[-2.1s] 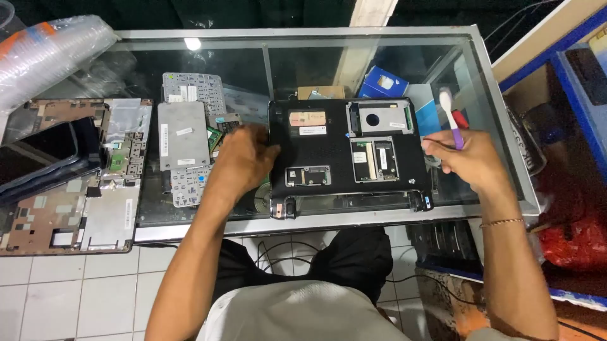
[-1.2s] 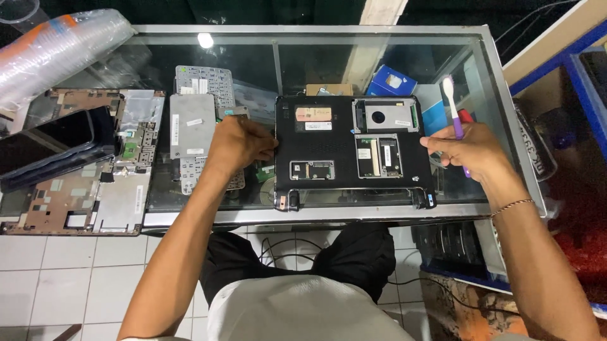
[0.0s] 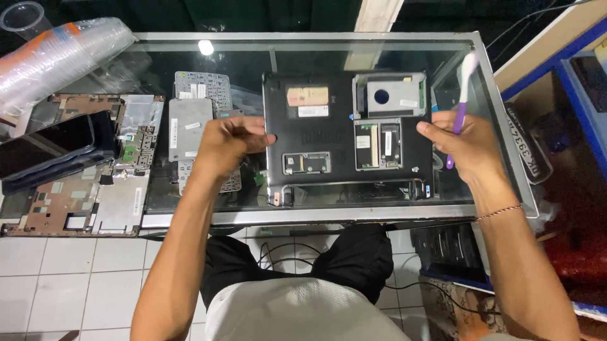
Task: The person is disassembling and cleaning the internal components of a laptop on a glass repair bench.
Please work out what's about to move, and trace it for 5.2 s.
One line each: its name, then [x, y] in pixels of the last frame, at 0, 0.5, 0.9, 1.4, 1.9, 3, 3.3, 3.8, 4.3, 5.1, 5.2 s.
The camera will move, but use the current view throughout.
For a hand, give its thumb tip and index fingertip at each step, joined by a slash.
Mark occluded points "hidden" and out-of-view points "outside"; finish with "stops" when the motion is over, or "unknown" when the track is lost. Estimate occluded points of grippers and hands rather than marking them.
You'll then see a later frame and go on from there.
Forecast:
black laptop base with motherboard: [348, 135] [363, 85] [361, 148] [350, 162] [345, 167] [347, 170] [350, 159] [346, 156] stops
purple and white toothbrush: [461, 112] [511, 91] [469, 174] [454, 181] [461, 176] [445, 173] [450, 163] [435, 162] [433, 164] [442, 141] [428, 151]
left hand: [264, 144]/[264, 124] [258, 103]/[250, 87] [244, 148]/[259, 149] [258, 159]/[263, 163] [255, 174]/[269, 170] [248, 175]/[274, 173] [272, 168]/[276, 169] [268, 166]/[280, 164] [266, 172]/[283, 167] [278, 159]/[279, 161] [288, 152]/[311, 137]
right hand: [419, 126]/[427, 120] [453, 96]/[470, 94] [444, 149]/[445, 137] [435, 160]/[427, 154] [426, 167]/[421, 166] [421, 173]/[420, 172] [431, 163]/[426, 161] [421, 159]/[422, 167] [420, 159]/[419, 158] [443, 154]/[440, 140] [431, 168]/[430, 145]

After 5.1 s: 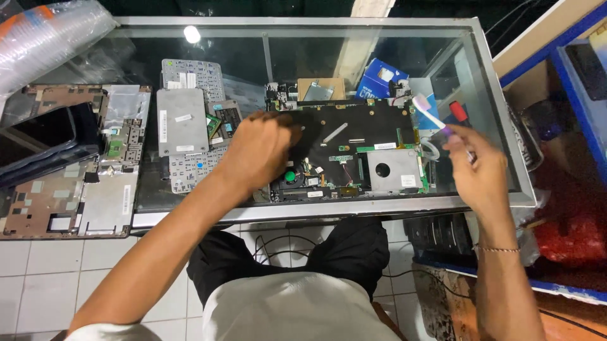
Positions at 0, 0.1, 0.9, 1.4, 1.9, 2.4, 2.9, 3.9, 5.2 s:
purple and white toothbrush: [447, 131] [433, 141] [379, 133] [350, 134] [332, 128] [325, 107] [310, 92] [304, 89] [466, 82]
left hand: [277, 151]/[279, 152] [288, 143]/[312, 127] [294, 110]/[304, 106] [280, 107]/[304, 104] [275, 112]/[303, 70] [252, 106]/[264, 91] [260, 99]/[267, 94] [264, 95]/[267, 90] [273, 94]/[270, 85]
right hand: [448, 144]/[444, 130] [436, 159]/[436, 135] [394, 143]/[380, 139] [368, 152]/[353, 143] [344, 139]/[334, 139] [338, 113]/[326, 107] [320, 98]/[308, 95] [311, 90]/[312, 99] [454, 108]/[470, 112]

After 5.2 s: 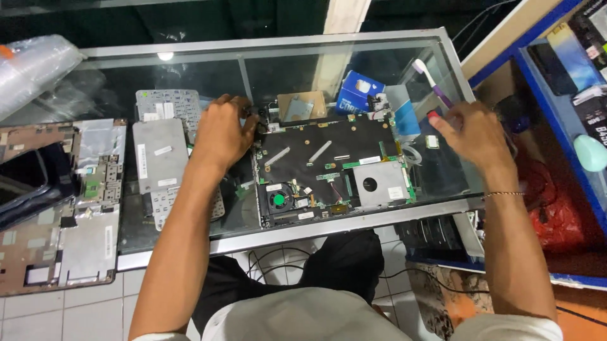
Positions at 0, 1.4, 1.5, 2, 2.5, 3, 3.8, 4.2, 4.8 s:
red-handled screwdriver: [436, 117] [340, 93] [340, 94] [332, 98] [331, 94] stops
left hand: [255, 119]/[251, 110] [266, 134]/[250, 107] [265, 132]/[249, 107] [264, 134]/[249, 107] [264, 133]/[250, 106] [265, 132]/[251, 106] [273, 136]/[248, 103] stops
right hand: [432, 118]/[447, 120] [341, 95]/[349, 77] [339, 96]/[346, 79] [319, 99]/[336, 88] [334, 107]/[331, 100] [328, 108]/[323, 90] [322, 104]/[318, 84] [329, 108]/[313, 77] [329, 101]/[318, 81]

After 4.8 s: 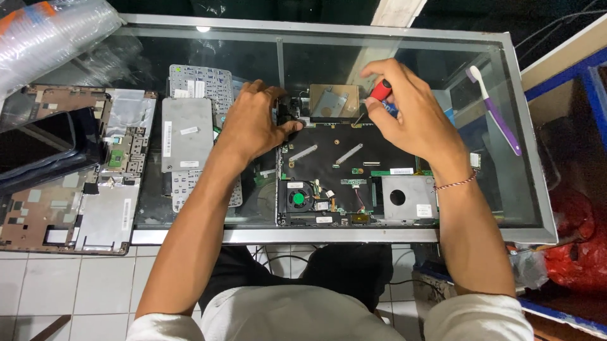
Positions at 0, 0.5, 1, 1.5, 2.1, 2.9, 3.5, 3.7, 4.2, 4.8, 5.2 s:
left hand: [302, 130]/[282, 92] [302, 131]/[283, 92] [302, 131]/[282, 92] [295, 127]/[282, 96] [299, 126]/[291, 77] [323, 128]/[328, 117] [325, 127]/[327, 121] [323, 127]/[327, 122] [320, 128]/[338, 120] stops
right hand: [371, 103]/[363, 79] [381, 102]/[375, 80] [372, 98]/[382, 83] [369, 97]/[375, 88] [378, 108]/[377, 83] [382, 100]/[374, 77] [360, 95]/[367, 76] [372, 97]/[373, 64] [381, 98]/[375, 75] [378, 103]/[377, 73] [374, 104]/[373, 78]

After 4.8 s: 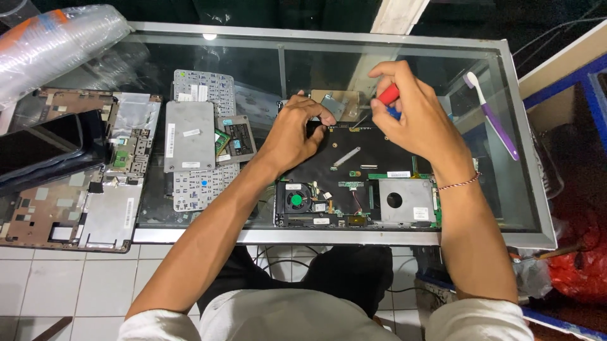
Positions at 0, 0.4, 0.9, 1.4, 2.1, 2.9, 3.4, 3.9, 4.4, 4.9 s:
red-handled screwdriver: [382, 102] [378, 100] [378, 98] [380, 92] [372, 109] [353, 121] [467, 64] [479, 146] [472, 156] [480, 154]
left hand: [320, 130]/[332, 123] [319, 129]/[332, 123] [320, 129]/[331, 121] [340, 134]/[336, 121] [337, 130]/[335, 128] [337, 134]/[331, 132] [341, 139]/[336, 119] stops
right hand: [374, 107]/[373, 77] [370, 107]/[369, 82] [370, 105]/[374, 81] [375, 89]/[383, 69] [364, 121]/[354, 113] [338, 127]/[340, 126] [452, 64]/[443, 58] [459, 147]/[476, 157] [456, 162]/[461, 151] [463, 157]/[472, 140]

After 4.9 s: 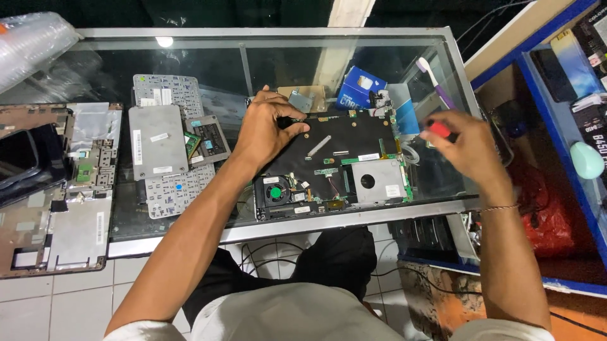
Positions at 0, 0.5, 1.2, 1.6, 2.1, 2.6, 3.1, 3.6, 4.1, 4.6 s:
red-handled screwdriver: [437, 131] [454, 57] [430, 65] [454, 62] [438, 65] [351, 89] [287, 122] [315, 104] [282, 111] [278, 114]
left hand: [310, 130]/[304, 115] [310, 128]/[305, 117] [308, 128]/[306, 116] [302, 126]/[302, 113] [270, 115]/[271, 106] [254, 115]/[266, 104] [258, 118]/[263, 109] [254, 118]/[263, 109] [249, 113]/[260, 105] [250, 113]/[259, 105]
right hand: [423, 135]/[429, 119] [447, 49]/[442, 56] [423, 58]/[438, 44] [453, 58]/[469, 37] [438, 60]/[453, 46] [344, 89]/[353, 65] [285, 125]/[286, 104] [315, 101]/[325, 82] [279, 111]/[282, 90] [276, 115]/[278, 95]

